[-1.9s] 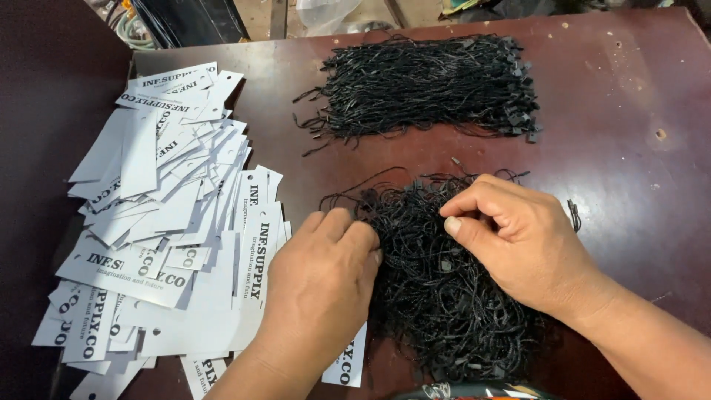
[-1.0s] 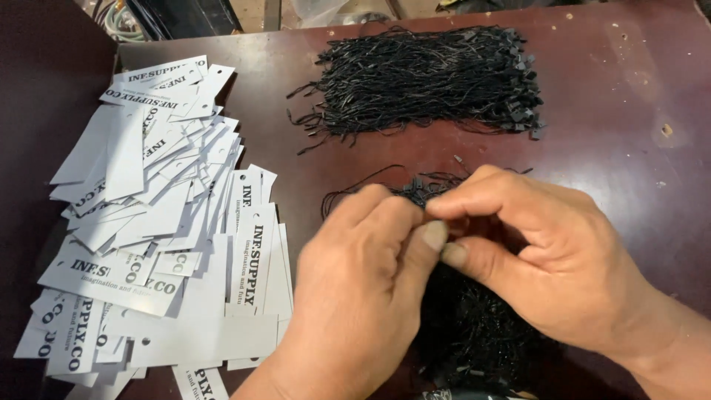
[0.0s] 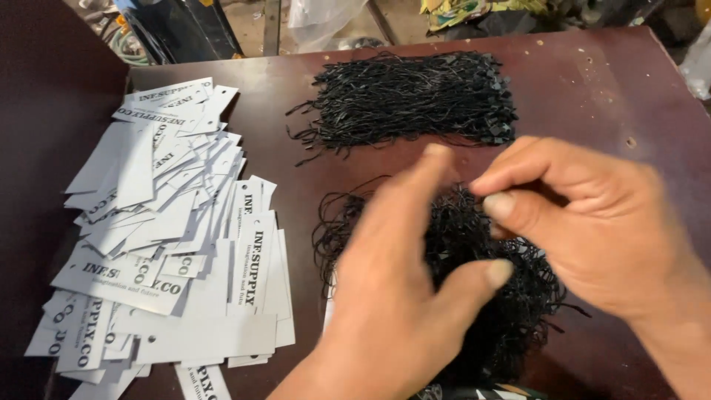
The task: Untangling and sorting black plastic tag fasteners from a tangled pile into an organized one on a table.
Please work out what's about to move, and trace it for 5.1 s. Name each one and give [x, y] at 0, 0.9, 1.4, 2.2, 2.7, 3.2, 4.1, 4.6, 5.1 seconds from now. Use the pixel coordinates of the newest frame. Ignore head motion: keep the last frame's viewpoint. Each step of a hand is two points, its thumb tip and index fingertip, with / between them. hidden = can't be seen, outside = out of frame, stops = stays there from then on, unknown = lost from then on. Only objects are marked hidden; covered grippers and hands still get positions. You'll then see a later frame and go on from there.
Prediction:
black string tag fastener: [464, 200] [429, 91] [424, 100] hidden hidden hidden hidden hidden hidden
black string tag fastener: hidden hidden hidden hidden [374, 238] [420, 238] [436, 239] [438, 241] [451, 246]
left hand: [494, 268]/[439, 153] [329, 98]/[335, 105] [335, 112]/[339, 112] [372, 274]/[372, 254] [369, 242]/[365, 244] [413, 245]/[415, 233] [394, 254]/[403, 251] [366, 252]/[363, 226] [436, 249]/[432, 261]
right hand: [489, 205]/[479, 192] [520, 84]/[526, 75] [509, 96]/[510, 88] [462, 235]/[457, 223] [467, 239]/[461, 227] [420, 248]/[410, 234] [482, 211]/[474, 223] [472, 234]/[455, 233] [462, 239]/[449, 244]

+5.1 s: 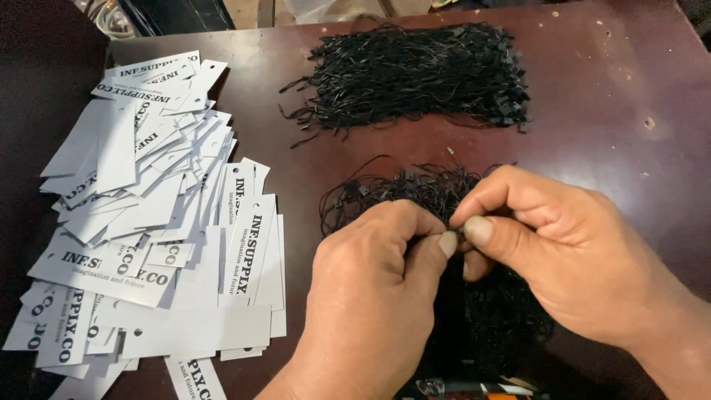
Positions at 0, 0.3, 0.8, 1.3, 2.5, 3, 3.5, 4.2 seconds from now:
black string tag fastener: [459, 234] [453, 234] [455, 232] [457, 244] [456, 204] [448, 191] [493, 196] [438, 75]
left hand: [443, 238]/[438, 250] [446, 245]/[448, 254] [422, 236]/[431, 251] [423, 249]/[420, 273] [412, 230]/[417, 243] [339, 232]/[352, 244] [460, 231]/[466, 254] [327, 83]/[325, 99]
right hand: [471, 226]/[456, 231] [450, 250]/[452, 230] [475, 227]/[460, 211] [482, 220]/[470, 231] [504, 184]/[483, 173] [550, 155]/[540, 142] [532, 157]/[519, 171] [550, 59]/[560, 57]

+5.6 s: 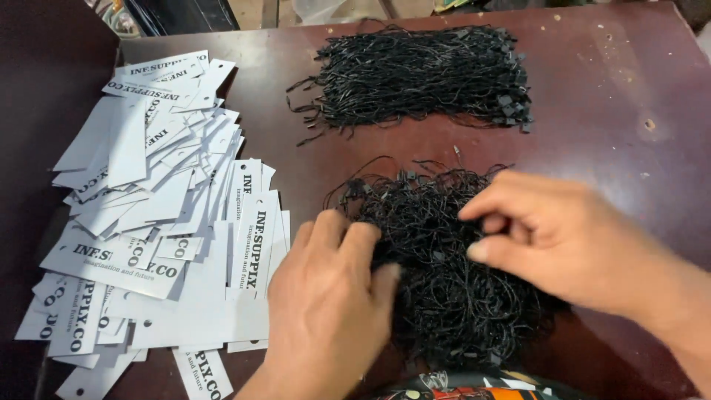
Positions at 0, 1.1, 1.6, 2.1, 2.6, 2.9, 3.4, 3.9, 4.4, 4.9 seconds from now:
black string tag fastener: hidden [482, 241] [483, 236] [473, 240] [507, 233] [546, 219] [576, 180] [526, 158] [461, 220] [447, 186]
left hand: [392, 268]/[368, 250] [510, 302]/[487, 207] [473, 245]/[486, 231] [464, 230]/[463, 180] [475, 261]/[482, 255] [464, 272]/[485, 245] [511, 269]/[505, 236] [398, 215]/[422, 233] [386, 226]/[396, 226] [367, 214]/[377, 216]
right hand: [475, 253]/[463, 224] [491, 256]/[496, 273] [487, 245]/[499, 239] [467, 268]/[461, 227] [543, 216]/[549, 210] [589, 189]/[603, 179] [609, 137]/[625, 117] [627, 100]/[640, 92] [529, 191]/[525, 186] [530, 178]/[530, 171]

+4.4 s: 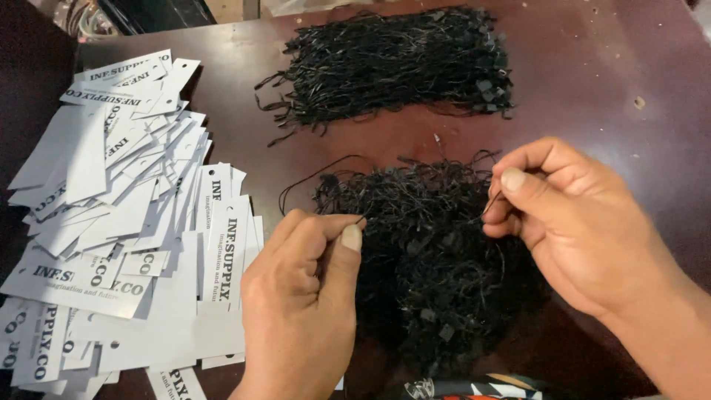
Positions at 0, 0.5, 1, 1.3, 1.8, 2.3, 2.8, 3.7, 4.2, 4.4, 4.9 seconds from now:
black string tag fastener: [433, 217] [416, 182] [426, 160] [412, 83] [407, 76] [407, 72] [408, 78] hidden hidden hidden hidden
black string tag fastener: hidden hidden hidden hidden hidden hidden hidden hidden hidden [342, 235] [428, 193]
left hand: [350, 230]/[363, 228] [331, 218]/[344, 219] [297, 190]/[281, 210] [283, 98]/[292, 120] [296, 88]/[287, 112] [312, 77]/[297, 101] [315, 88]/[306, 105] [322, 271]/[325, 259] [343, 262]/[332, 258] [321, 233]/[323, 244] [424, 199]/[421, 203]
right hand: [506, 179]/[502, 175] [504, 167]/[504, 160] [550, 121]/[558, 119] [541, 62]/[548, 60] [519, 58]/[527, 62] [510, 57]/[513, 54] [509, 59]/[510, 61] [431, 244]/[430, 235] [434, 245]/[433, 234] [437, 240]/[434, 232] [415, 231]/[427, 202]

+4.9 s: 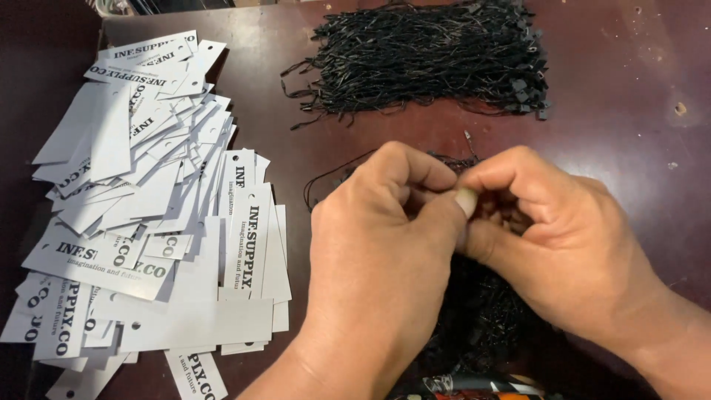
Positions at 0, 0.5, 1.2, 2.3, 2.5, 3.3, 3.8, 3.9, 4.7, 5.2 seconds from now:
black string tag fastener: [464, 191] [457, 199] [457, 200] [458, 203] [459, 202] [459, 203] [459, 202] [461, 202] [514, 210] [497, 206]
left hand: [462, 197]/[458, 201] [383, 348]/[345, 229] [236, 267]/[231, 202] [278, 244]/[288, 199] [272, 238]/[255, 194] [265, 377]/[225, 220] [234, 280]/[199, 223] [260, 256]/[242, 212] [448, 261]/[445, 267] [510, 229]/[509, 196]
right hand: [447, 230]/[461, 200] [476, 198]/[472, 202] [476, 199]/[474, 199] [475, 201]/[474, 201] [477, 199]/[476, 201] [477, 201]/[476, 200] [477, 201]/[474, 202] [480, 200]/[474, 197] [583, 182]/[584, 161] [502, 188]/[512, 178]

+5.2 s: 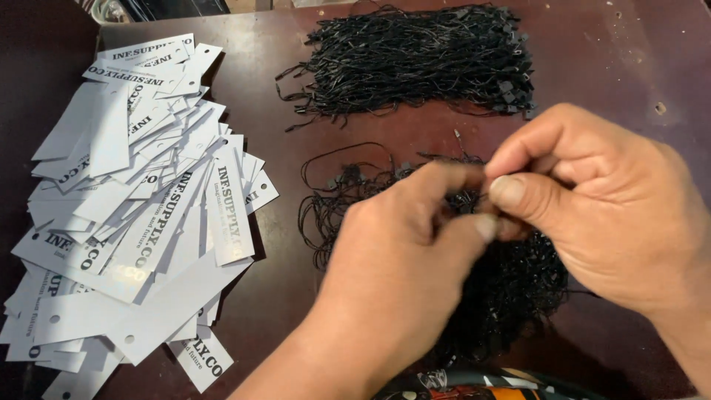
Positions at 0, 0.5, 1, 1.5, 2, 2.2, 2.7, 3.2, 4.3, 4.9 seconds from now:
black string tag fastener: [484, 200] [447, 157] [430, 71] [433, 69] [432, 72] [432, 72] hidden hidden hidden hidden
black string tag fastener: hidden hidden hidden hidden hidden hidden hidden hidden [480, 239] [532, 172]
left hand: [496, 221]/[496, 190] [324, 180]/[339, 212] [312, 75]/[296, 102] [334, 75]/[327, 85] [334, 83]/[325, 91] [335, 85]/[329, 92] [332, 89]/[331, 92] [477, 348]/[430, 305] [445, 241]/[450, 240] [488, 246]/[458, 183]
right hand: [489, 183]/[499, 173] [568, 121]/[567, 110] [547, 55]/[554, 57] [526, 54]/[533, 53] [530, 59]/[538, 48] [528, 60]/[533, 55] [577, 97]/[568, 86] [506, 206]/[504, 202] [509, 246]/[494, 230] [595, 129]/[609, 111]

